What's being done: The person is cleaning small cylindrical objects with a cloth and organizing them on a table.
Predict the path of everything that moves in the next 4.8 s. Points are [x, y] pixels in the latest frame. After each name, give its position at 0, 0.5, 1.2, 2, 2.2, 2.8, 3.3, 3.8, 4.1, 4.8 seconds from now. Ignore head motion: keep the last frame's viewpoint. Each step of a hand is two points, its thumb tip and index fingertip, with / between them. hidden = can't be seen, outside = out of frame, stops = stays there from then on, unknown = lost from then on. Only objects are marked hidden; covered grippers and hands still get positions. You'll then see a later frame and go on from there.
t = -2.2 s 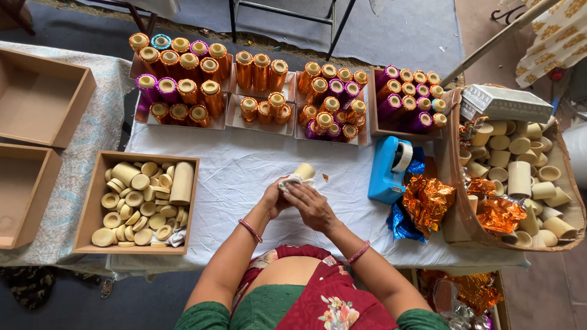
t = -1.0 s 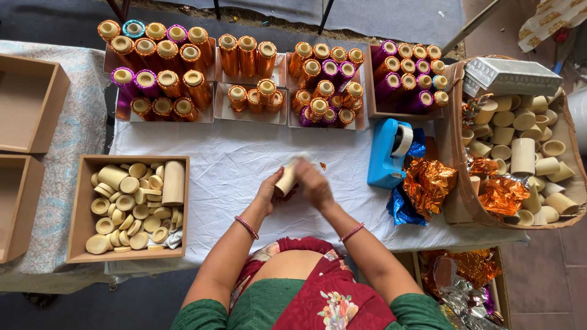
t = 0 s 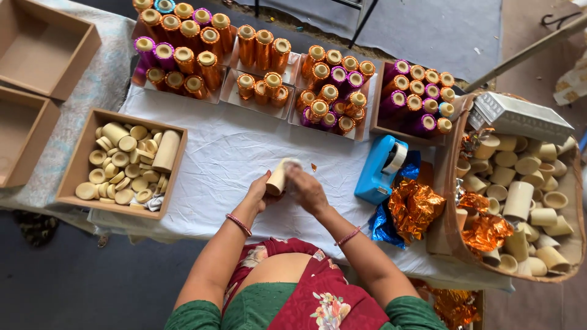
cream cylindrical container: [279, 178] [280, 179] [272, 179] [262, 173] [270, 167] [265, 174] [266, 168] [261, 166] [262, 169] [264, 163]
small white cloth: [292, 165] [290, 163] [280, 164] [277, 158] [255, 169] [267, 163] [278, 162] [269, 162] [264, 158] [253, 175]
left hand: [268, 170]/[278, 177] [274, 169]/[282, 179] [268, 167]/[276, 177] [254, 162]/[262, 174] [252, 163]/[262, 169] [257, 165]/[266, 173] [274, 178]/[268, 156] [249, 149]/[264, 148] [253, 154]/[264, 150] [256, 157]/[269, 165]
right hand: [292, 186]/[286, 168] [292, 176]/[288, 169] [282, 180]/[274, 168] [278, 170]/[269, 160] [265, 184]/[252, 175] [276, 178]/[265, 167] [282, 175]/[278, 163] [271, 180]/[266, 170] [271, 175]/[260, 168] [254, 193]/[248, 188]

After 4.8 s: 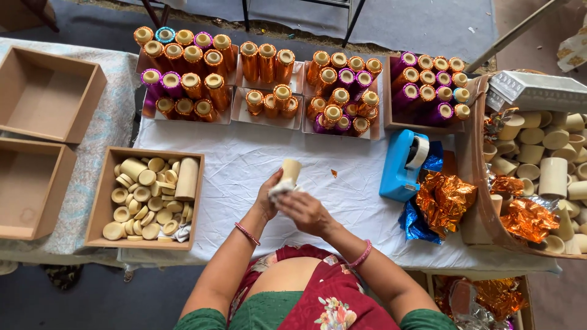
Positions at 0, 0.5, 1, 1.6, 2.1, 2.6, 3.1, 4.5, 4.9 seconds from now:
small white cloth: [281, 190] [308, 162] [284, 187] [283, 188] [295, 173] [307, 161] [284, 187] [293, 177] [292, 173]
left hand: [279, 170]/[293, 177] [283, 169]/[294, 169] [280, 170]/[295, 172] [281, 169]/[291, 168] [281, 170]/[291, 167] [282, 170]/[294, 176] [280, 173]/[293, 177] [282, 171]/[293, 175] [294, 191]/[288, 162]
right hand: [284, 208]/[277, 204] [307, 179]/[302, 170] [288, 203]/[282, 200] [287, 205]/[279, 202] [299, 193]/[292, 193] [307, 180]/[300, 171] [289, 204]/[282, 200] [298, 194]/[288, 191] [295, 192]/[285, 182]

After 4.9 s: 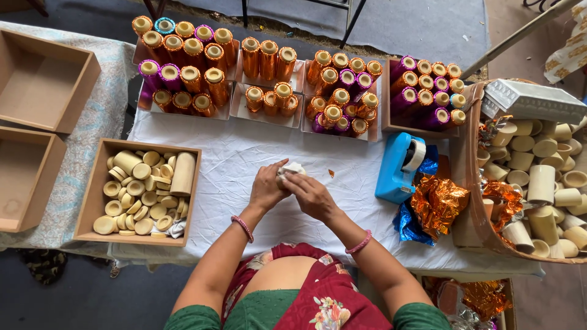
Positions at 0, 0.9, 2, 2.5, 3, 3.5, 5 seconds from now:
cream cylindrical container: [290, 174] [283, 177] [283, 173] [273, 174] [278, 179] [275, 181] [281, 182]
small white cloth: [291, 171] [286, 173] [314, 161] [282, 170] [297, 187] [297, 165] [291, 172]
left hand: [293, 189]/[287, 159] [293, 179]/[292, 164] [299, 184]/[288, 163] [274, 185]/[269, 164] [262, 161]/[264, 172] [262, 164]/[265, 175] [278, 166]/[277, 169]
right hand: [294, 189]/[284, 180] [289, 194]/[281, 186] [319, 171]/[317, 162] [282, 189]/[277, 176] [296, 192]/[296, 189] [300, 187]/[293, 177] [299, 185]/[295, 171]

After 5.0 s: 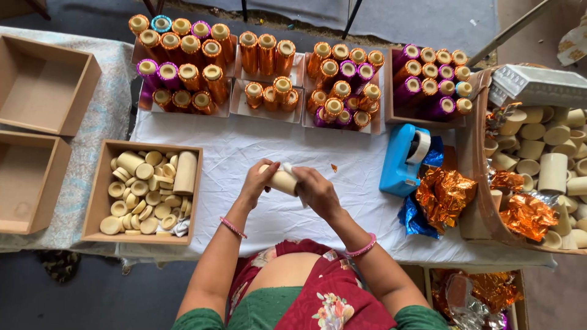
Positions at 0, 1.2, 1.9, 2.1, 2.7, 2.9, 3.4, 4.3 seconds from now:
cream cylindrical container: [281, 181] [283, 182] [284, 179] [284, 170] [286, 183] [285, 182] [289, 173] [295, 180]
small white cloth: [290, 171] [293, 171] [304, 179] [303, 181] [292, 184] [295, 199] [300, 171] [313, 156]
left hand: [277, 164]/[277, 168] [272, 162]/[274, 174] [279, 163]/[275, 169] [286, 170]/[270, 160] [284, 171]/[282, 171] [265, 161]/[267, 164] [289, 189]/[287, 164] [294, 173]/[299, 166]
right hand: [298, 183]/[294, 169] [303, 185]/[292, 179] [304, 184]/[298, 171] [315, 170]/[306, 167] [279, 200]/[285, 173] [296, 188]/[288, 182] [289, 183]/[298, 170] [314, 160]/[328, 142]

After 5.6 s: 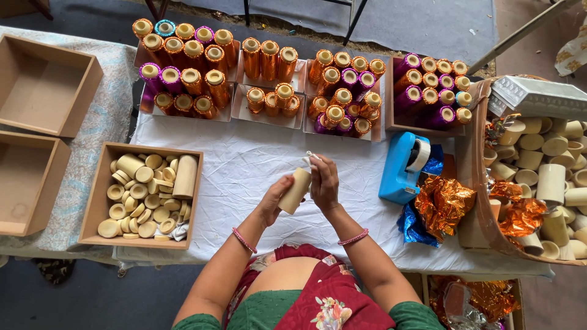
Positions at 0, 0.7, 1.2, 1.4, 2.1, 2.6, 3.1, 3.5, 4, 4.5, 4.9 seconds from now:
cream cylindrical container: [295, 191] [292, 196] [292, 196] [292, 177] [285, 179] [298, 188] [289, 171] [294, 178] [294, 176] stops
small white cloth: [311, 160] [305, 168] [301, 179] [289, 181] [296, 176] [312, 190] [312, 185] [298, 175] [294, 176] [310, 171] [290, 179]
left hand: [290, 177]/[299, 177] [284, 177]/[299, 181] [291, 178]/[302, 186] [279, 174]/[288, 169] [279, 186]/[287, 166] [296, 200]/[299, 174] [296, 177]/[276, 162] [302, 186]/[295, 166] [291, 181]/[291, 162] [295, 185]/[292, 165] [289, 175]/[292, 163]
right hand: [311, 169]/[309, 160] [289, 199]/[284, 184] [296, 184]/[294, 170] [288, 197]/[285, 184] [290, 193]/[291, 177] [303, 168]/[295, 168] [307, 173]/[298, 166] [296, 185]/[294, 178] [293, 190]/[286, 179] [303, 171]/[305, 163] [291, 192]/[290, 184]

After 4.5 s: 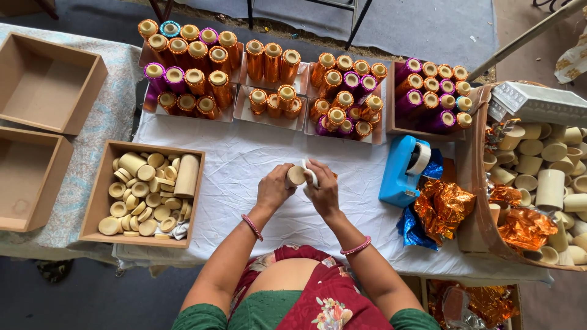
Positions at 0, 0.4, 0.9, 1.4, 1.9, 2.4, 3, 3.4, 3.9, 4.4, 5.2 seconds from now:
cream cylindrical container: [295, 176] [296, 175] [291, 179] [294, 177] [295, 177] [298, 177] [294, 176] [288, 178] [294, 181] [287, 192] [289, 194]
small white cloth: [310, 174] [291, 181] [297, 175] [303, 172] [304, 170] [310, 168] [288, 184] [284, 190] [288, 187] [300, 170] [298, 173]
left hand: [295, 188]/[292, 168] [290, 177]/[293, 166] [294, 186]/[293, 165] [294, 188]/[295, 168] [293, 187]/[293, 169] [294, 189]/[296, 169] [282, 174]/[296, 172] [275, 168]/[286, 165] [283, 173]/[295, 175] [273, 166]/[301, 174] [286, 172]/[299, 170]
right hand: [303, 174]/[306, 165] [291, 194]/[290, 186] [298, 181]/[297, 170] [295, 187]/[292, 181] [298, 186]/[293, 182] [304, 185]/[300, 180] [286, 208]/[286, 179] [288, 209]/[279, 200] [284, 217]/[278, 202] [289, 197]/[292, 175] [283, 215]/[277, 193]

